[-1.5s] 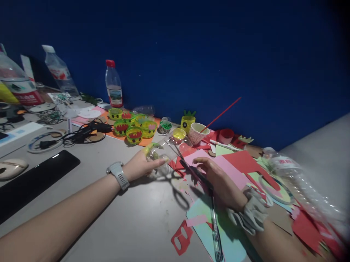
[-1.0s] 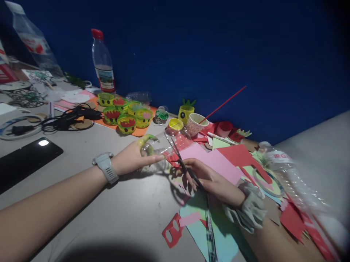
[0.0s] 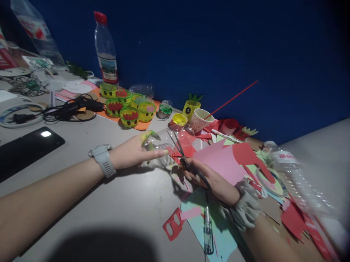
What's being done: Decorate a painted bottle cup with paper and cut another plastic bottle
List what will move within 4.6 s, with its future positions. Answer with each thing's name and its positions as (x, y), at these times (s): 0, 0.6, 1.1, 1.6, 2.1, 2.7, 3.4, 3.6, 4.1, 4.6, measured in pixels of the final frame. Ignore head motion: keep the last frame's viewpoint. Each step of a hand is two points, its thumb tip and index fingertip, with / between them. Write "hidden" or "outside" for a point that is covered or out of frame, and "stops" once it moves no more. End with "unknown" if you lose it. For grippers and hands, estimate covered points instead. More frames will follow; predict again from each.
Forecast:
left hand: (164, 154)/(165, 140) (167, 157)/(163, 146) (164, 152)/(161, 137) (163, 152)/(161, 137) (163, 151)/(161, 139) (162, 151)/(159, 137) (164, 149)/(157, 137) (164, 149)/(157, 136) (162, 151)/(157, 136) (163, 157)/(157, 139)
right hand: (187, 173)/(181, 168) (205, 178)/(186, 172) (186, 169)/(186, 168) (188, 166)/(187, 170) (190, 165)/(189, 172) (188, 167)/(190, 176) (186, 167)/(188, 177) stops

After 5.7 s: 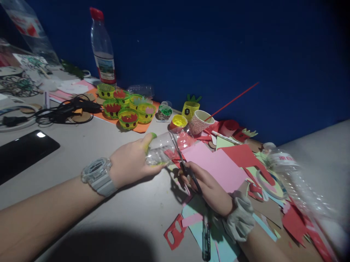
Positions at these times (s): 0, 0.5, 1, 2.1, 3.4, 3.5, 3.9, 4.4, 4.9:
clear plastic bottle: (167, 148) (167, 142) (167, 144) (173, 139) stops
black-handled scissors: (183, 163) (183, 164) (183, 164) (189, 161) stops
left hand: (166, 163)/(154, 140) (165, 151)/(158, 137) (162, 146)/(156, 137) (167, 139)/(165, 135) (169, 139)/(166, 133) (169, 139)/(165, 135) (167, 137)/(164, 131) (165, 136)/(161, 139) (166, 137)/(162, 133)
right hand: (184, 175)/(184, 177) (183, 175)/(184, 177) (185, 177)/(185, 178) (189, 171)/(190, 173) (193, 167)/(192, 175) (192, 166)/(191, 175) (194, 165)/(193, 174) (193, 165)/(192, 175) (190, 165)/(189, 177)

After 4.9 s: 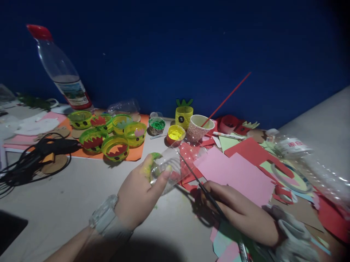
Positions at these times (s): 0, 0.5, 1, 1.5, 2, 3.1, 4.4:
left hand: (168, 168)/(162, 158) (166, 166)/(162, 161) (166, 165)/(162, 160) (168, 166)/(164, 159) (168, 169)/(159, 155) (170, 171)/(157, 150) (173, 169)/(157, 148)

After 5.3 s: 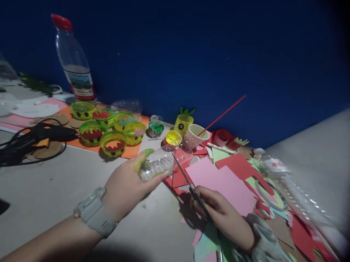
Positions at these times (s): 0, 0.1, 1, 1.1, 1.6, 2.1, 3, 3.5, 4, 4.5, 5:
right hand: (194, 198)/(200, 209) (193, 198)/(199, 209) (196, 200)/(194, 208) (196, 200)/(195, 208) (193, 198)/(196, 210) (196, 198)/(200, 210) (193, 196)/(201, 210) (192, 199)/(196, 209) (192, 201)/(194, 209) (192, 200)/(195, 212) (192, 201)/(197, 216)

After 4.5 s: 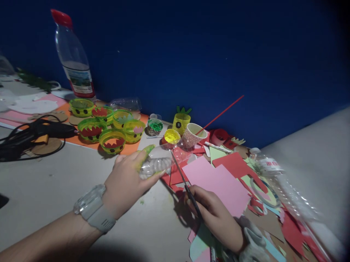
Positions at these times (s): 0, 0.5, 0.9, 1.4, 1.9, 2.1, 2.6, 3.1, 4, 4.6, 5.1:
clear plastic bottle: (165, 160) (165, 160) (165, 161) (166, 162) (164, 160) (164, 160) (163, 160) (164, 160) (167, 164) (166, 166) (166, 167)
black-handled scissors: (186, 187) (186, 188) (186, 188) (186, 188) (186, 187) (186, 187) (187, 187) (186, 188) (193, 186) (193, 191) (195, 191)
left hand: (163, 171)/(153, 149) (162, 170)/(152, 149) (162, 170)/(154, 149) (162, 173)/(155, 150) (165, 172)/(149, 150) (165, 171)/(152, 157) (164, 172)/(149, 150) (164, 172)/(150, 151) (167, 180)/(154, 157) (167, 178)/(160, 155) (164, 182)/(157, 156)
right hand: (189, 196)/(191, 208) (188, 197)/(194, 211) (186, 199)/(187, 209) (186, 198)/(188, 209) (187, 197)/(192, 210) (188, 196)/(192, 209) (188, 195)/(194, 209) (187, 198)/(191, 209) (202, 199)/(193, 209) (190, 207)/(195, 211) (196, 207)/(199, 212)

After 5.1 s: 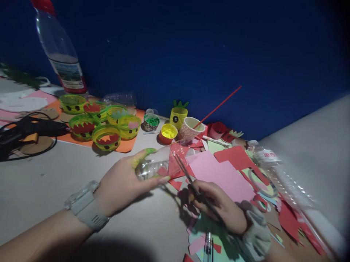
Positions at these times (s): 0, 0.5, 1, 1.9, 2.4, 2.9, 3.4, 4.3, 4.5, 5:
black-handled scissors: (192, 185) (193, 183) (189, 181) (189, 180) stops
left hand: (161, 176)/(153, 151) (162, 172)/(156, 151) (161, 171)/(151, 147) (161, 171)/(151, 148) (162, 169)/(148, 149) (161, 168)/(149, 149) (162, 170)/(149, 151) (164, 171)/(149, 146) stops
right hand: (193, 200)/(196, 204) (204, 198)/(193, 204) (187, 194)/(192, 201) (190, 192)/(194, 200) (191, 189)/(195, 199) (192, 188)/(196, 199) (189, 191)/(192, 198) (190, 188)/(194, 198) stops

